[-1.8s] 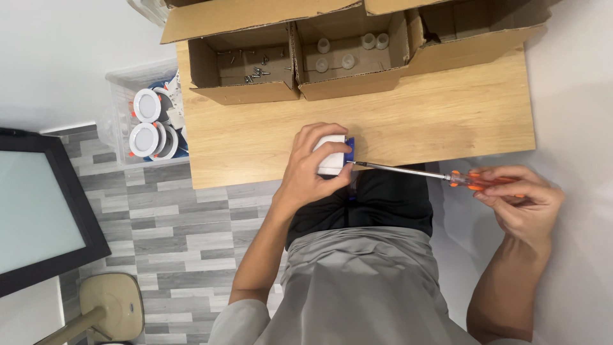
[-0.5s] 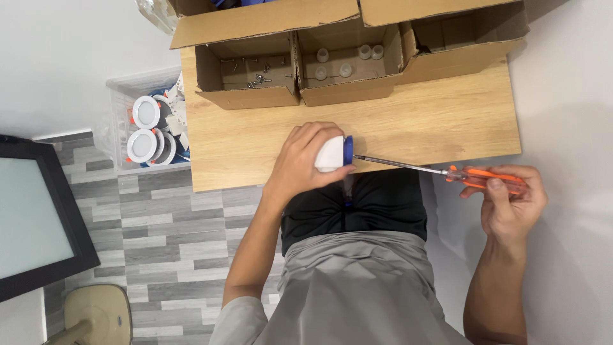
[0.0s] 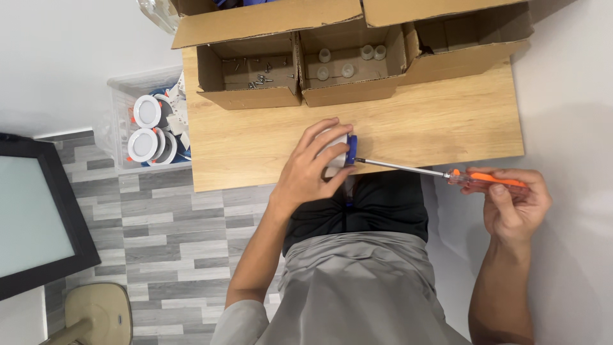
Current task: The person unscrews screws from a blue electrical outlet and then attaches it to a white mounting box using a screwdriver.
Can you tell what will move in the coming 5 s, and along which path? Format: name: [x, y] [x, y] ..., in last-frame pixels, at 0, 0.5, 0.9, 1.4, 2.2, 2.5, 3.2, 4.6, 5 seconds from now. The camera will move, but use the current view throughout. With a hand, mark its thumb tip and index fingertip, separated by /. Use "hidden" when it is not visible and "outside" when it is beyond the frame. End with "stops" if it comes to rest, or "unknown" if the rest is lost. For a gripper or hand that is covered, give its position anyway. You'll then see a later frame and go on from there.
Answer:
orange-handled screwdriver: [444, 174] [438, 176] [435, 176] [431, 177] [430, 178] [428, 182] [429, 180] [430, 179] [432, 176]
right hand: [495, 184]/[499, 177] [488, 183]/[490, 176] [483, 180]/[481, 166] [462, 194]/[475, 181] [458, 196]/[466, 190] [465, 178]/[455, 177] [466, 179]/[465, 170] [468, 169]/[460, 172] [460, 191]/[477, 175]

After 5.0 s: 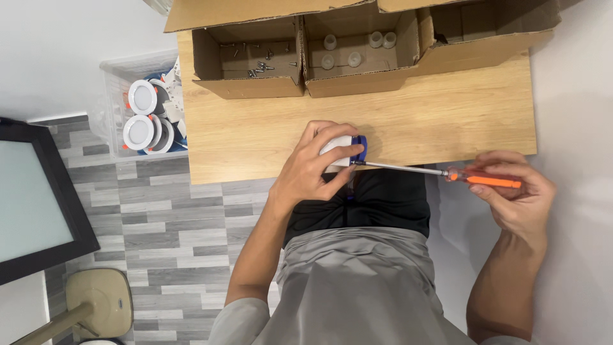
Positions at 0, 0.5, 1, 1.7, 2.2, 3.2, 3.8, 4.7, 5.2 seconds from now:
orange-handled screwdriver: [442, 172] [440, 173] [440, 174] [441, 174] [442, 172] [470, 176] [475, 156] [451, 169] [446, 170]
left hand: [351, 162]/[361, 150] [351, 162]/[360, 151] [348, 162]/[358, 149] [347, 160]/[359, 149] [351, 159]/[359, 149] [339, 137]/[336, 135] [327, 128]/[324, 120] [362, 166]/[352, 149] [359, 167]/[357, 153]
right hand: [470, 189]/[490, 173] [475, 180]/[479, 169] [485, 165]/[474, 173] [478, 175]/[477, 169] [475, 188]/[488, 185] [524, 192]/[533, 179] [516, 189]/[525, 174] [513, 175]/[516, 167] [505, 174]/[505, 166]

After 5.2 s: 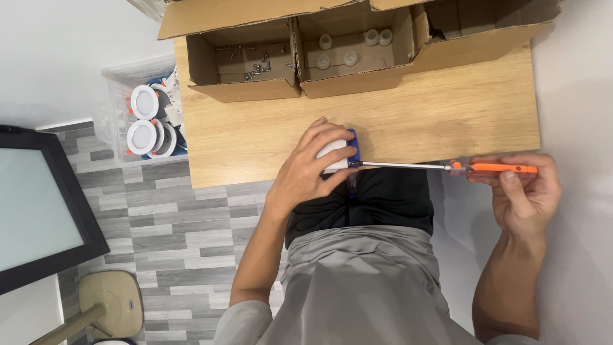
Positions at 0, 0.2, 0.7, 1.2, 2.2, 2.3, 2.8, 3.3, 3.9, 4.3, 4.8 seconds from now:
right hand: [506, 170]/[506, 162] [501, 167]/[501, 163] [480, 185]/[489, 167] [485, 159]/[466, 169] [472, 175]/[476, 169] [469, 182]/[479, 176] [477, 164]/[473, 164] [491, 159]/[470, 159] [482, 178]/[478, 151] [479, 183]/[486, 175] [476, 175]/[477, 168]

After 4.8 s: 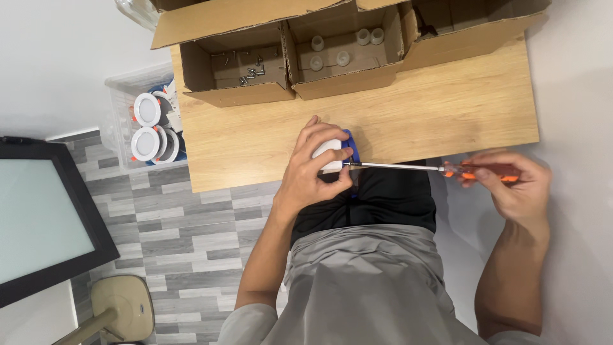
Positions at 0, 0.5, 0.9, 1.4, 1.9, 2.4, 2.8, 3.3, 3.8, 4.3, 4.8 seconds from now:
orange-handled screwdriver: [438, 169] [445, 168] [446, 159] [433, 142] [415, 123] [403, 122] [400, 125] [395, 130] stops
blue electrical outlet: [351, 148] [348, 148] [351, 148] [351, 148] [355, 153] [349, 150] [348, 153] [381, 165] [391, 105] outside outside
white mounting box: [328, 155] [331, 156] [336, 154] [336, 154] [341, 159] [360, 156] [365, 156] [350, 151] stops
black rubber gasket: hidden hidden hidden hidden hidden hidden hidden [400, 146] [444, 91] [498, 18] hidden
left hand: [346, 162]/[350, 156] [351, 160]/[349, 158] [337, 148]/[333, 143] [316, 122]/[304, 108] [371, 171]/[367, 137] [364, 171]/[363, 130] [365, 179]/[363, 142] [395, 206]/[396, 161] [411, 145]/[393, 89] [53, 298]/outside [22, 222]/outside
right hand: [474, 171]/[476, 163] [483, 179]/[492, 170] [492, 178]/[499, 168] [468, 157]/[476, 150] [438, 137]/[445, 124] [421, 135]/[423, 128] [419, 140]/[425, 130] [398, 137]/[394, 135] [471, 87]/[473, 88] [538, 17]/[537, 18] [518, 15]/[520, 13]

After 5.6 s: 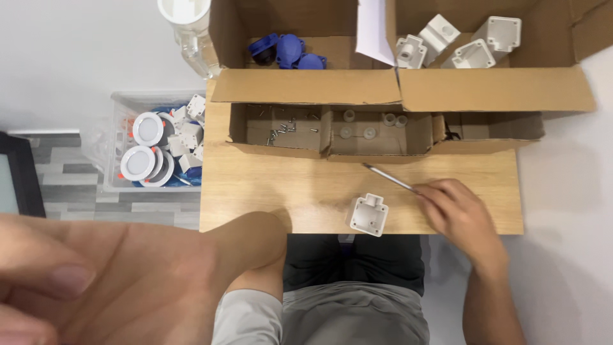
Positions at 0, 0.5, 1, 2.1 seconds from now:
orange-handled screwdriver: [412, 189] [475, 153] [565, 103] [480, 79]
blue electrical outlet: [31, 330] outside [165, 110] [361, 41]
left hand: [120, 289]/[37, 199] [127, 286]/[87, 203] [113, 181]/[149, 98] outside/[398, 19]
right hand: [420, 199]/[416, 190] [612, 137]/[572, 121] [571, 130]/[588, 101] [488, 69]/[448, 69]

